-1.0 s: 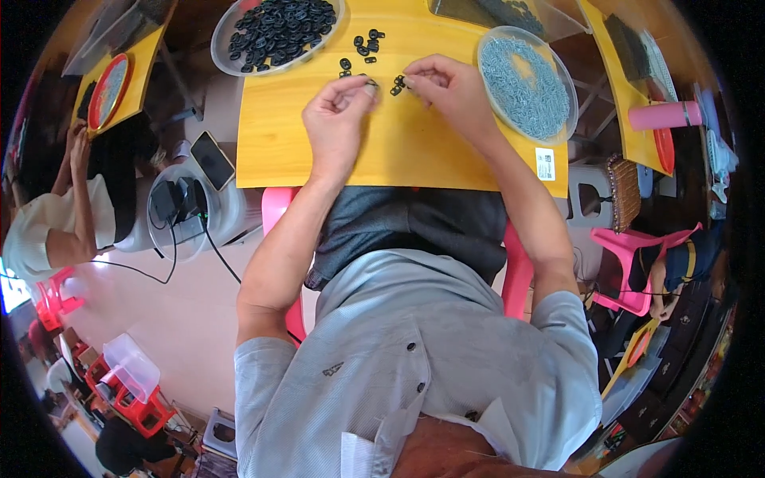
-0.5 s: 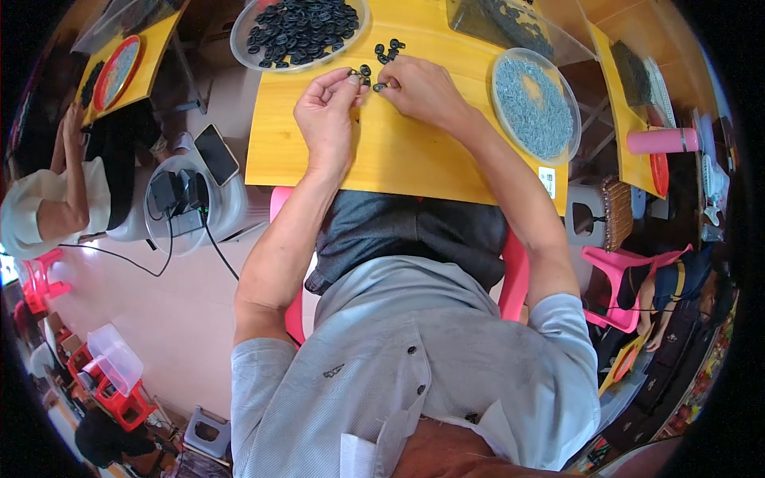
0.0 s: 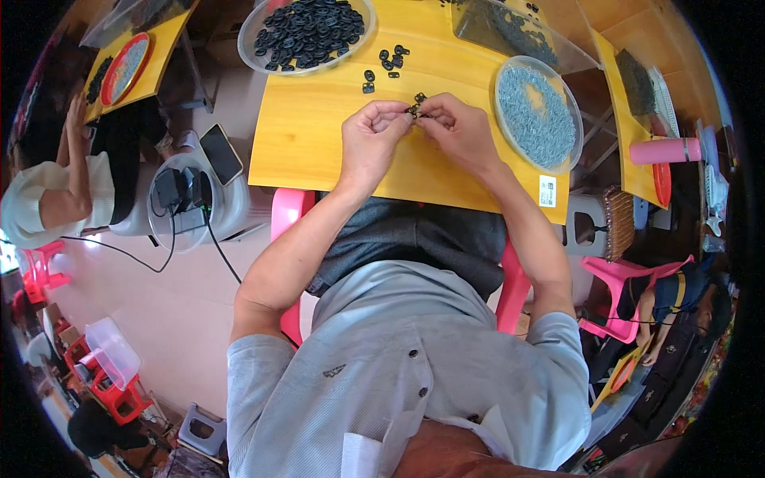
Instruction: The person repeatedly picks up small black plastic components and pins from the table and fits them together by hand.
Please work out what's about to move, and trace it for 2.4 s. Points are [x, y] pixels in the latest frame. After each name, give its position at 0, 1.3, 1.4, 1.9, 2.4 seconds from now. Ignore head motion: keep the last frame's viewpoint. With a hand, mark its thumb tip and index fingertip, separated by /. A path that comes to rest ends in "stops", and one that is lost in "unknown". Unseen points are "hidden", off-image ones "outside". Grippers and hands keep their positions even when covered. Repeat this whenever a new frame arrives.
small black plastic component with pin: [409, 110] [412, 116] [411, 116] [420, 126] [419, 133]
small black plastic component: [416, 111] [418, 112] [417, 113] [420, 122] [419, 133]
left hand: [407, 115]/[406, 109] [408, 120]/[407, 113] [408, 121]/[408, 115] [419, 132]/[418, 118] [416, 141]/[421, 120]

